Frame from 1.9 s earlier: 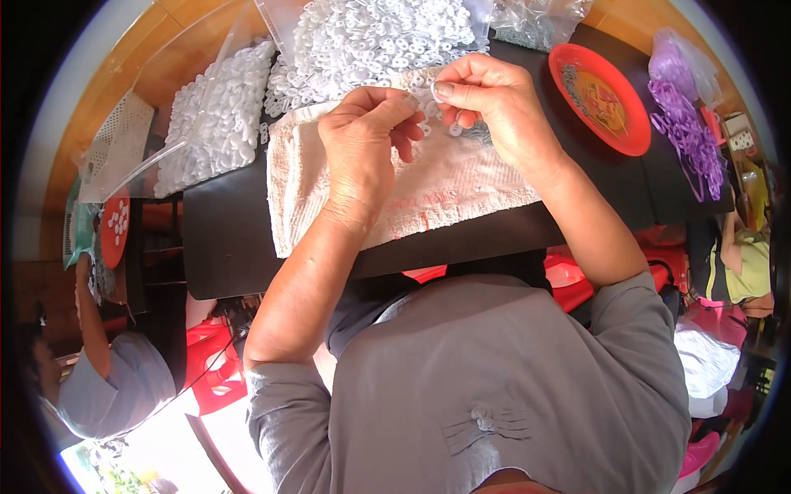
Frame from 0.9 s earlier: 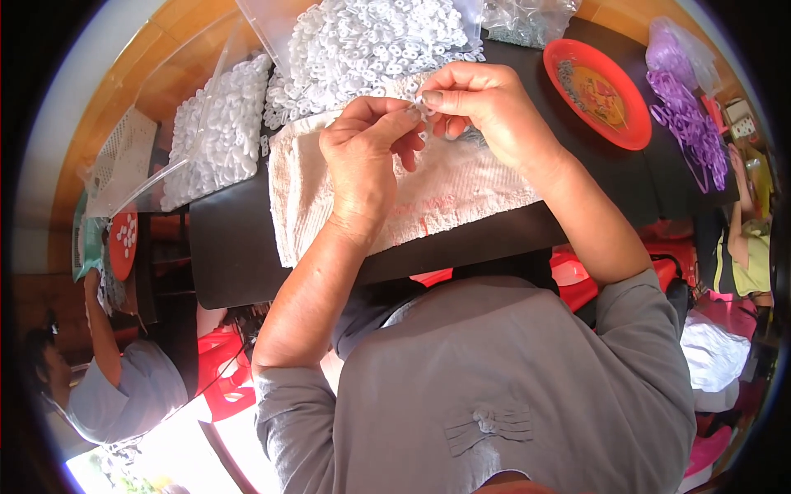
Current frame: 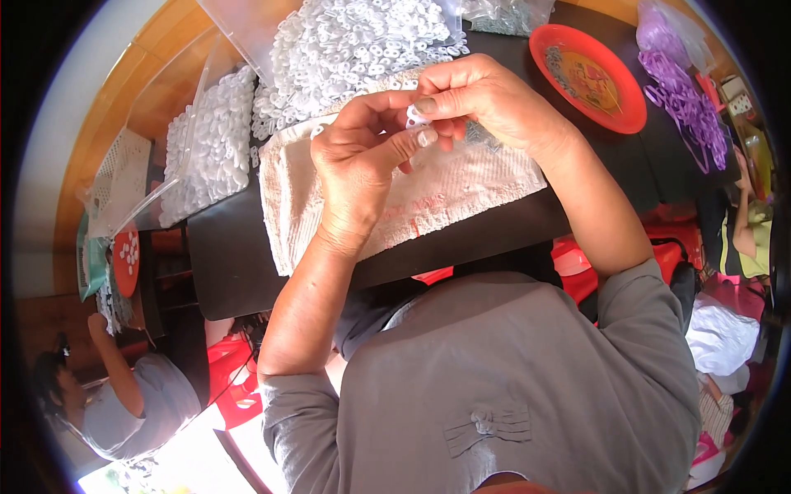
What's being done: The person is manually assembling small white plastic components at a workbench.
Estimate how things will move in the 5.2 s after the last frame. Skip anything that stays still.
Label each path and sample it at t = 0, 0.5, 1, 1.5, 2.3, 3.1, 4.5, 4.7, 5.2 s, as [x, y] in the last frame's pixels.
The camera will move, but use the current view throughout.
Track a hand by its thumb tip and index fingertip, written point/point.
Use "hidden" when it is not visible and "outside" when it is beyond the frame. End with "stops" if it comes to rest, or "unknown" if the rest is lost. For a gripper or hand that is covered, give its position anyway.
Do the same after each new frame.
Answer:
white oval plastic cap: [414, 114] [412, 115] [405, 103] [411, 120] [414, 125] [411, 137] hidden hidden hidden
white oval plastic base: [417, 123] [419, 123] [410, 113] [416, 128] [420, 133] [412, 142] hidden hidden hidden
left hand: [418, 125]/[410, 100] [431, 135]/[409, 109] [417, 123]/[403, 115] [433, 139]/[410, 113] [438, 144]/[413, 122] [437, 147]/[408, 138] [357, 125]/[354, 117] [362, 130]/[359, 119] [360, 129]/[356, 128]
right hand: [419, 100]/[432, 120] [417, 101]/[426, 123] [414, 98]/[417, 115] [414, 106]/[426, 127] [419, 110]/[430, 131] [415, 128]/[426, 146] [447, 68]/[454, 81] [489, 89]/[487, 84] [456, 142]/[454, 134]

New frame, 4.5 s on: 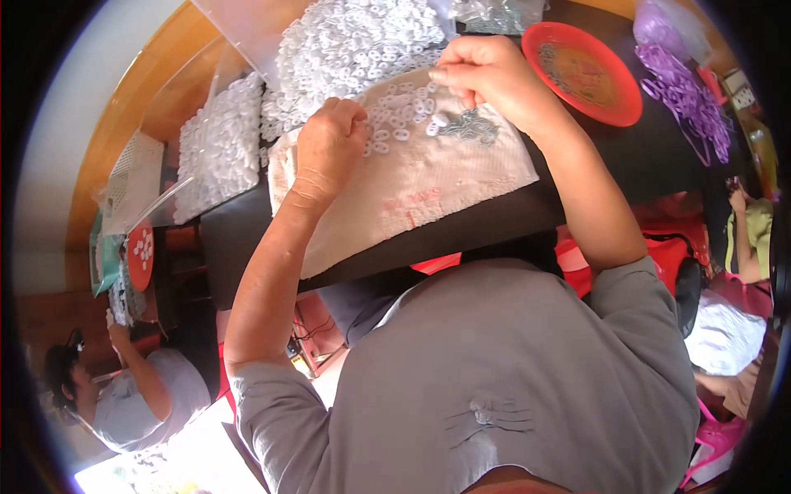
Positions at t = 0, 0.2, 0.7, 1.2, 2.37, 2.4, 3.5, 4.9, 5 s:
white oval plastic base: hidden hidden hidden hidden [387, 136] [388, 135] [399, 111] [396, 124] [396, 125]
left hand: [360, 126]/[358, 118] [365, 130]/[362, 120] [363, 129]/[359, 128] [402, 153]/[402, 145] [402, 174]/[388, 167] [400, 172]/[386, 167] [398, 120]/[394, 115] [389, 122]/[392, 120] [389, 123]/[393, 120]
right hand: [439, 71]/[446, 82] [483, 88]/[480, 84] [452, 139]/[450, 132] [435, 132]/[431, 131] [406, 122]/[404, 118] [406, 122]/[405, 118] [409, 109]/[407, 105] [412, 115]/[416, 112] [412, 115]/[415, 111]

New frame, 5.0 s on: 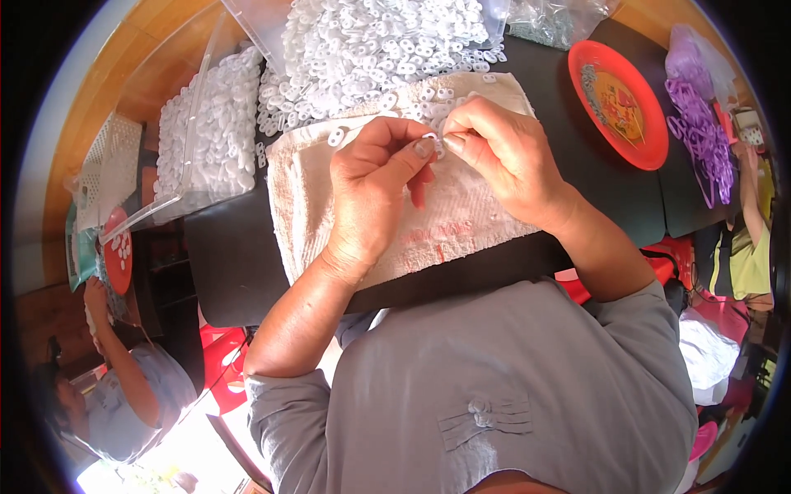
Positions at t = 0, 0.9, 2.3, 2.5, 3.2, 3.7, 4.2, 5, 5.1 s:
white oval plastic base: [433, 144] [431, 146] [426, 144] [393, 113] [389, 111] [386, 111] [392, 112] [417, 128] [422, 131]
left hand: [425, 141]/[429, 137] [423, 144]/[426, 141] [418, 137]/[419, 139] [388, 115]/[389, 117] [374, 115]/[379, 112] [375, 117]/[380, 115] [382, 116]/[387, 115] [403, 129]/[409, 127] [409, 130]/[415, 130]
right hand: [456, 137]/[461, 134] [453, 140]/[447, 133] [444, 138]/[442, 139] [442, 120]/[447, 120] [446, 162]/[441, 155] [444, 181]/[429, 173] [441, 186]/[436, 180] [452, 128]/[452, 121] [447, 131]/[450, 123]

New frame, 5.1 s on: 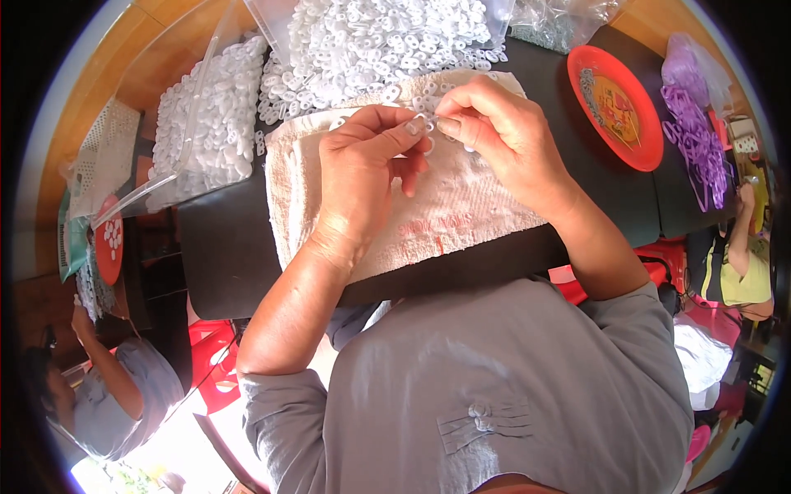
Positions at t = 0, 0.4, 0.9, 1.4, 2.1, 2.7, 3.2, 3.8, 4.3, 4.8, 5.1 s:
white oval plastic base: [425, 122] [430, 135] [423, 129] [424, 125] [434, 134] [431, 135] [426, 128] [428, 127] [436, 124] [444, 142] [445, 149]
white oval plastic cap: hidden hidden hidden [448, 112] hidden hidden [443, 113] [442, 114] [436, 113] [443, 132] [443, 139]
left hand: [412, 121]/[417, 122] [423, 130]/[427, 134] [411, 125]/[419, 129] [411, 122]/[419, 126] [423, 130]/[433, 136] [419, 129]/[428, 136] [413, 123]/[423, 130] [418, 125]/[425, 131] [425, 125]/[427, 127] [454, 158]/[443, 123] [451, 164]/[448, 129]
right hand: [450, 122]/[453, 115] [444, 126]/[448, 122] [452, 112]/[451, 108] [452, 115]/[444, 105] [446, 122]/[449, 120] [442, 123]/[444, 117] [453, 112]/[446, 104] [453, 116]/[442, 104] [453, 115]/[442, 110] [456, 127]/[459, 140] [456, 134]/[458, 144]

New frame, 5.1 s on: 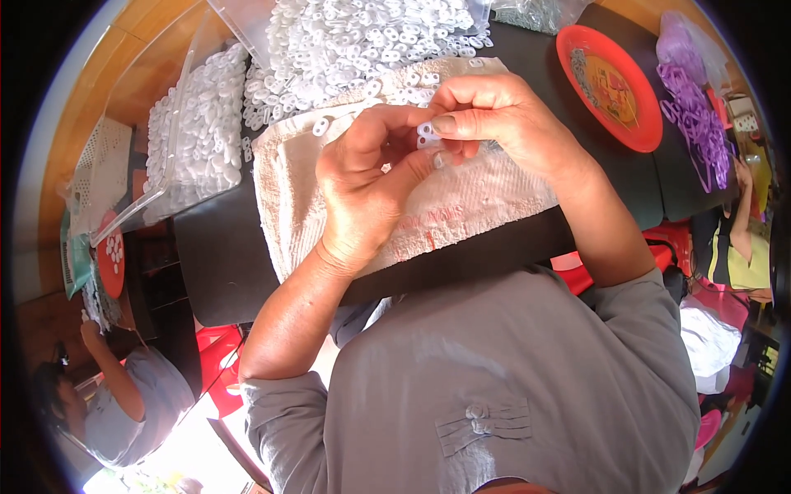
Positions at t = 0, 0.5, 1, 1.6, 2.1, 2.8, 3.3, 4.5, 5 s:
white oval plastic base: [429, 141] [430, 144] [433, 146] [428, 148] [423, 162] [181, 97] hidden hidden hidden
white oval plastic cap: [426, 131] [426, 133] [429, 135] [427, 142] [422, 157] [181, 94] hidden hidden hidden
left hand: [437, 156]/[430, 120] [438, 156]/[426, 124] [443, 157]/[429, 127] [443, 164]/[426, 142] [446, 177]/[422, 157] [199, 89]/[179, 84] [422, 130]/[421, 118] [389, 182]/[387, 169] [434, 167]/[441, 160]
right hand: [439, 124]/[443, 135] [437, 126]/[438, 140] [438, 127]/[442, 143] [433, 133]/[441, 156] [430, 148]/[436, 166] [479, 51]/[470, 78] [481, 94]/[479, 89] [462, 116]/[461, 113] [481, 80]/[485, 78]

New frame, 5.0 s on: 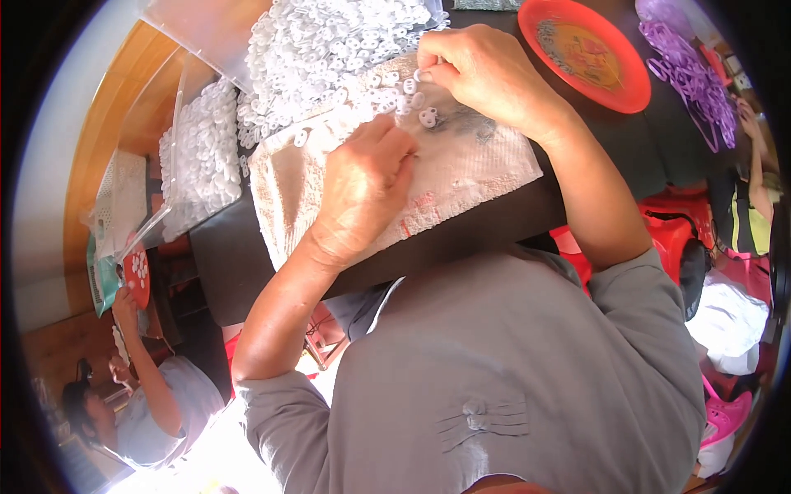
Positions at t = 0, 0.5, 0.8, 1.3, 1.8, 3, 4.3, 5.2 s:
white oval plastic base: hidden hidden hidden hidden [376, 116] [406, 111] [392, 104] [390, 106]
left hand: [405, 158]/[408, 150] [475, 143]/[475, 135] [444, 136]/[445, 135] [416, 133]/[421, 131] [380, 115]/[377, 110] [403, 116]/[395, 111] [377, 104]/[380, 102] [383, 110]/[384, 107]
right hand: [435, 68]/[439, 65] [431, 35]/[440, 40] [427, 38]/[439, 40] [425, 78]/[439, 74] [377, 108]/[400, 121] [404, 91]/[405, 93] [402, 94]/[404, 94] [412, 92]/[406, 91]

